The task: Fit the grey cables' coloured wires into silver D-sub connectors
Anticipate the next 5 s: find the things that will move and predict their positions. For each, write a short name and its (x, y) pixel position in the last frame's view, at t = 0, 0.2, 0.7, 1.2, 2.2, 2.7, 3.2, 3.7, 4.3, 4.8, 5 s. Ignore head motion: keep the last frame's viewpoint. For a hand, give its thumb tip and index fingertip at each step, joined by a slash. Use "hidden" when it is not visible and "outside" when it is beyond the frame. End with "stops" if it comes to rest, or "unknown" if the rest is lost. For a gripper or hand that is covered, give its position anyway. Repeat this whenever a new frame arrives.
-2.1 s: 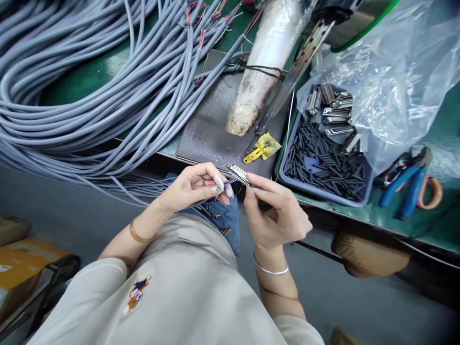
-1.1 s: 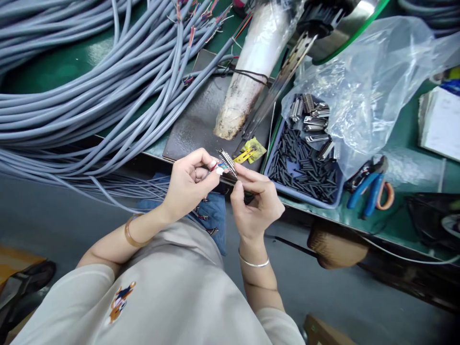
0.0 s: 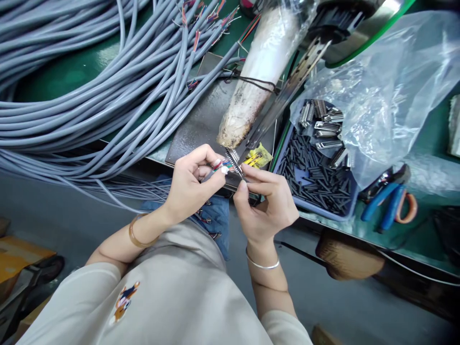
silver D-sub connector: (235, 163) (236, 163) (237, 160) (237, 166) (239, 163) (239, 163) (239, 163) (236, 178) (242, 195) (237, 193) (239, 194)
grey cable with coloured wires: (210, 174) (210, 175) (211, 171) (211, 175) (212, 171) (212, 172) (211, 173) (212, 179) (207, 207) (211, 205) (211, 203)
thin silver solder wire: hidden hidden hidden hidden (266, 150) (271, 145) (264, 137) hidden hidden hidden hidden
left hand: (232, 172)/(215, 173) (232, 172)/(218, 174) (233, 169)/(220, 172) (230, 176)/(218, 175) (232, 172)/(219, 171) (230, 174)/(219, 173) (231, 174)/(222, 175) (232, 186)/(217, 181) (223, 214)/(217, 200) (222, 212)/(223, 206) (225, 209)/(221, 200)

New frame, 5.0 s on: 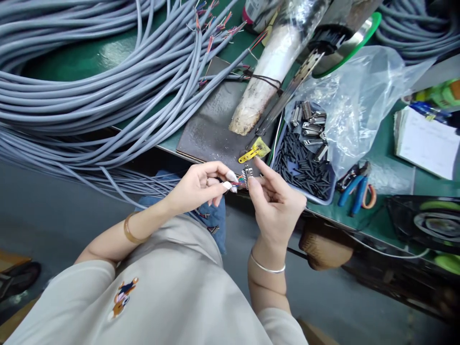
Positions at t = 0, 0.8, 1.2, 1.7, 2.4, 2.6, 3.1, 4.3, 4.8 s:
silver D-sub connector: (248, 176) (252, 179) (245, 175) (238, 173) (240, 155) (243, 151) (248, 147) (248, 146) (245, 159)
grey cable with coloured wires: (224, 185) (225, 180) (217, 182) (220, 182) (218, 167) (220, 163) (224, 160) (224, 160) (223, 170)
thin silver solder wire: hidden hidden hidden hidden (276, 132) (274, 135) (270, 133) (269, 114) (264, 144)
left hand: (237, 189)/(232, 183) (240, 183)/(233, 180) (225, 187)/(222, 184) (237, 186)/(226, 183) (237, 162)/(226, 164) (237, 158)/(228, 161) (242, 155)/(233, 158) (238, 158)/(235, 164) (239, 171)/(234, 175)
right hand: (249, 180)/(251, 162) (244, 181)/(245, 175) (244, 190)/(243, 184) (247, 186)/(244, 177) (245, 172)/(246, 177) (247, 169)/(248, 173) (248, 165)/(251, 166) (246, 160)/(250, 163) (254, 171)/(255, 171)

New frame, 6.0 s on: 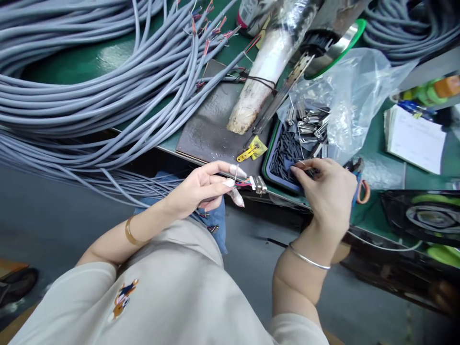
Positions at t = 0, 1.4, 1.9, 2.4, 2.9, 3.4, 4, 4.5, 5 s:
silver D-sub connector: (257, 185) (247, 180) (239, 167) (237, 164) (239, 151) (245, 146) (242, 147) (245, 144) (240, 150)
grey cable with coloured wires: (229, 182) (226, 177) (219, 181) (217, 176) (218, 164) (221, 158) (221, 159) (222, 155) (221, 162)
left hand: (238, 183)/(236, 179) (242, 175)/(234, 176) (239, 181)/(234, 182) (239, 173)/(233, 176) (234, 161)/(232, 164) (236, 155)/(236, 157) (235, 157)/(235, 159) (238, 154)/(235, 156) (233, 160)/(234, 164)

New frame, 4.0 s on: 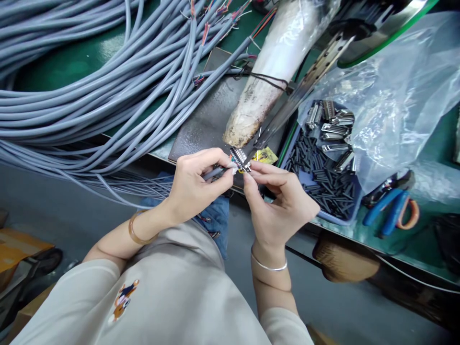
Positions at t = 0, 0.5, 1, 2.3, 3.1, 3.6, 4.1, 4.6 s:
grey cable with coloured wires: (214, 172) (215, 169) (214, 176) (214, 174) (213, 176) (214, 174) (213, 177) (215, 184)
left hand: (231, 171)/(231, 175) (234, 169)/(230, 172) (229, 175)/(229, 181) (232, 170)/(232, 176) (231, 169)/(234, 178) (228, 168)/(232, 175) (229, 171)/(233, 180) (230, 176)/(235, 185)
right hand: (245, 177)/(248, 179) (244, 174)/(244, 174) (242, 180)/(243, 186) (244, 181)/(247, 182) (243, 176)/(244, 181) (243, 175)/(243, 178) (242, 178)/(246, 185) (241, 183)/(239, 187)

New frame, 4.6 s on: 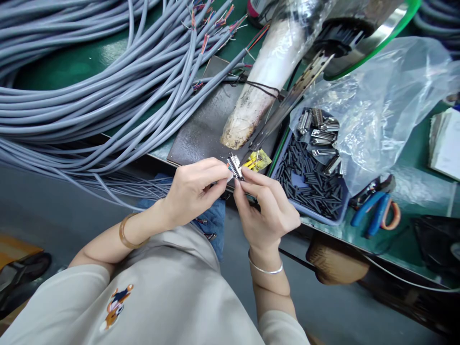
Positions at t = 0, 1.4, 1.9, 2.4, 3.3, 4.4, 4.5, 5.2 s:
grey cable with coloured wires: hidden (152, 114) (104, 137) (99, 187) (201, 199) (202, 195) (203, 195) (207, 196)
thin silver solder wire: hidden hidden (331, 211) (333, 197) hidden hidden hidden hidden
left hand: (227, 177)/(231, 185) (155, 128)/(156, 129) (83, 131)/(86, 135) (87, 200)/(125, 190) (214, 202)/(221, 201) (224, 199)/(224, 199) stops
right hand: (237, 184)/(236, 187) (315, 334)/(292, 254) (331, 319)/(308, 256) outside/(344, 243) (230, 195)/(227, 196) (229, 194)/(232, 197) (229, 193)/(233, 196) (237, 191)/(236, 195)

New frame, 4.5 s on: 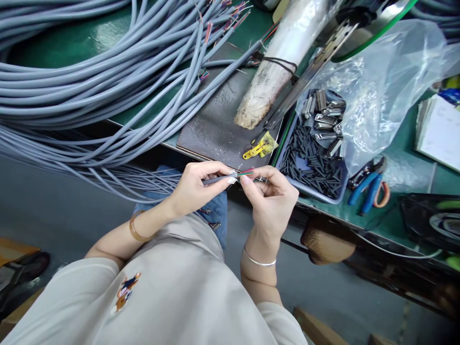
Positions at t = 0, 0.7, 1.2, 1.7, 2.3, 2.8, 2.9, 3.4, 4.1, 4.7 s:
grey cable with coloured wires: (214, 179) (219, 181) (217, 182) (216, 184) (219, 182) (220, 184) (222, 186) (220, 189) (224, 189) (225, 187)
left hand: (237, 181)/(236, 182) (238, 182)/(238, 183) (236, 182)/(235, 183) (239, 191)/(230, 186) (238, 185)/(235, 184) (239, 187)/(241, 187) (238, 187)/(243, 188) (243, 188)/(240, 186) (239, 189)/(246, 188) (257, 196)/(246, 192)
right hand: (241, 176)/(244, 179) (249, 173)/(247, 177) (248, 179)/(245, 181) (248, 178)/(247, 182) (245, 178)/(242, 180) (252, 182)/(247, 180) (253, 183)/(247, 183) (251, 182)/(247, 185) (253, 184)/(248, 183) (248, 184)/(246, 187)

